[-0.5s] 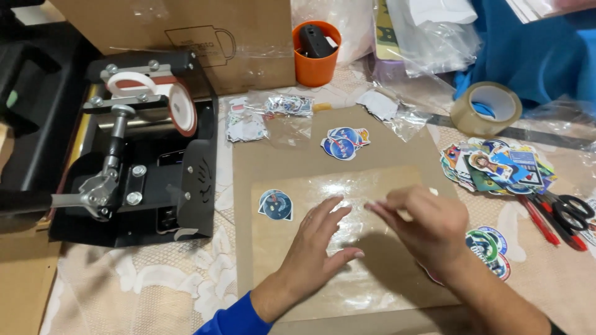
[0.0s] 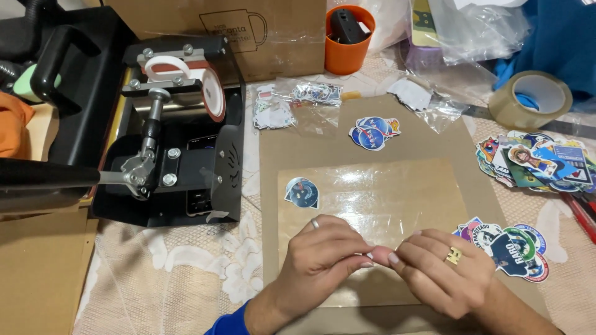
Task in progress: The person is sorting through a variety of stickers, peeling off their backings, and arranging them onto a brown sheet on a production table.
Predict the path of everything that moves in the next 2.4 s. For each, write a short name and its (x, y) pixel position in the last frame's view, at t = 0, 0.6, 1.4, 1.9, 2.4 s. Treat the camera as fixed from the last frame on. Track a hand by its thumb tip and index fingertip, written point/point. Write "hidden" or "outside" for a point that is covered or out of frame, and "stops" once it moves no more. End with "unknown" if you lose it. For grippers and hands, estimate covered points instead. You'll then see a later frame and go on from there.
small scrap of clear tape: (370, 255) (328, 258) hidden hidden hidden
left hand: (372, 256)/(373, 250) (325, 267)/(318, 257) (409, 308)/(383, 295) (292, 194)/(287, 176) (303, 205)/(291, 181)
right hand: (380, 254)/(396, 258) (335, 258)/(342, 259) (407, 306)/(410, 315) (473, 158)/(462, 162) (472, 171)/(470, 151)

